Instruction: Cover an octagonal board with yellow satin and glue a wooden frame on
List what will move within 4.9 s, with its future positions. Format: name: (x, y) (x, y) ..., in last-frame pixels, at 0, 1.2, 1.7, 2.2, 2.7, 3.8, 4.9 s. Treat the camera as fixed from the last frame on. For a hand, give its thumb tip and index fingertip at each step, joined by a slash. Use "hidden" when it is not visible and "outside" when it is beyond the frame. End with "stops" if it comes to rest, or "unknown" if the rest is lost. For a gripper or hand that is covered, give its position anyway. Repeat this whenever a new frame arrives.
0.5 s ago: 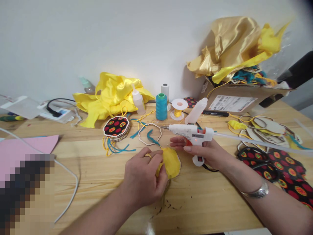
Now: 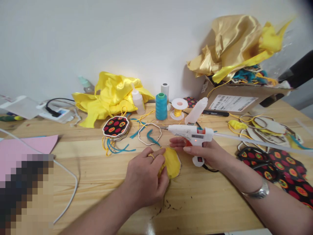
white hot glue gun: (195, 134) (195, 135) (196, 133) (197, 132) (194, 135) (188, 137) (195, 135)
left hand: (163, 168)/(165, 165) (161, 165)/(163, 158) (165, 175)/(158, 155) (161, 182)/(159, 157) (162, 177)/(162, 158) (155, 165)/(159, 160) (149, 161)/(151, 160)

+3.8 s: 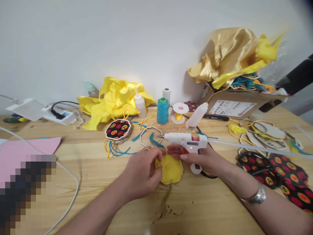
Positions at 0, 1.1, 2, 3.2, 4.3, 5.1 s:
white hot glue gun: (190, 141) (196, 139) (209, 138) stops
thin octagonal wooden frame: (152, 138) (152, 138) (152, 138) (150, 138) (144, 134) (144, 133)
left hand: (157, 168)/(161, 164) (151, 164)/(153, 164) (146, 158)/(149, 156) (146, 147)/(148, 148) (144, 146)/(148, 140) (147, 147)/(149, 145)
right hand: (182, 157)/(173, 144) (188, 155)/(179, 143) (199, 151)/(190, 149) (201, 153)/(192, 155) (201, 151)/(191, 153) (203, 152)/(190, 153)

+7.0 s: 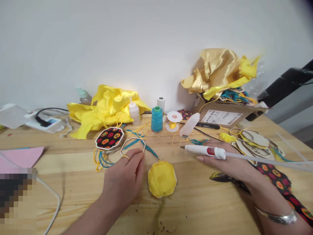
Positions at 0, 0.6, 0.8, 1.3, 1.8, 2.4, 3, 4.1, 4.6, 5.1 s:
white hot glue gun: (206, 151) (205, 151) (205, 152) (207, 154) (212, 150) (210, 156) (213, 157) (205, 153) stops
thin octagonal wooden frame: (133, 149) (133, 148) (133, 149) (133, 149) (133, 149) (133, 149) (139, 144) (137, 145) (140, 146) (141, 147)
left hand: (142, 159)/(144, 155) (143, 159)/(145, 155) (143, 159)/(146, 155) (143, 159)/(146, 155) (142, 159)/(145, 155) (138, 156)/(137, 158) (142, 157)/(143, 155) (141, 158)/(143, 158) (142, 159)/(145, 160) (141, 161)/(146, 161)
right hand: (198, 155)/(208, 160) (196, 156)/(207, 160) (197, 156)/(207, 160) (197, 161)/(210, 165) (200, 155)/(206, 159) (204, 166)/(207, 165) (217, 165)/(214, 162) unknown

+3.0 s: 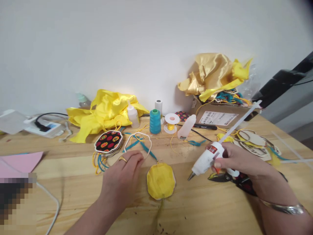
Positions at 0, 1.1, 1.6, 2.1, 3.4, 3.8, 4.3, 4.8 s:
thin octagonal wooden frame: (138, 147) (136, 147) (138, 148) (139, 149) (143, 150) (143, 150) (141, 149) (150, 154)
tall translucent plastic bottle: (187, 127) (187, 127) (187, 127) (187, 127) (142, 106) (142, 112) stops
left hand: (141, 159)/(142, 157) (139, 160)/(142, 161) (140, 161)/(143, 162) (140, 163)/(145, 163) (142, 172)/(149, 169) (143, 171)/(149, 170) (142, 169)/(148, 168) (151, 176)/(155, 171)

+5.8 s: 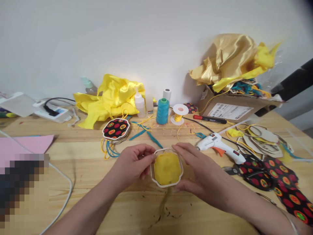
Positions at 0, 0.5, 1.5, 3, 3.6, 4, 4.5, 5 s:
thin octagonal wooden frame: (167, 168) (170, 167) (159, 156) (166, 166) stops
left hand: (158, 155)/(158, 156) (163, 166)/(163, 155) (156, 170)/(153, 152) (160, 183)/(162, 153) (157, 179)/(160, 152) (159, 178)/(161, 152) (164, 181)/(161, 152) (164, 180)/(163, 152)
right hand: (177, 185)/(170, 152) (177, 183)/(172, 154) (183, 179)/(180, 154) (175, 181)/(174, 148) (170, 202)/(165, 197) (185, 182)/(174, 174) (191, 161)/(178, 149) (188, 163)/(176, 152)

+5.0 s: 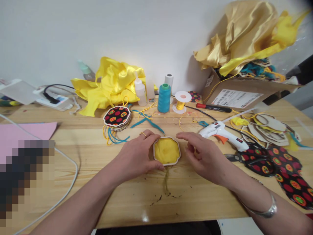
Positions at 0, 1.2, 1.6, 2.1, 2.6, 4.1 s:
white hot glue gun: (220, 131) (220, 131) (220, 131) (220, 131) (217, 130) (209, 114)
right hand: (188, 149)/(176, 138) (176, 161)/(168, 141) (176, 162)/(168, 140) (178, 158)/(171, 137) (221, 137)/(225, 131) (205, 125)/(202, 125)

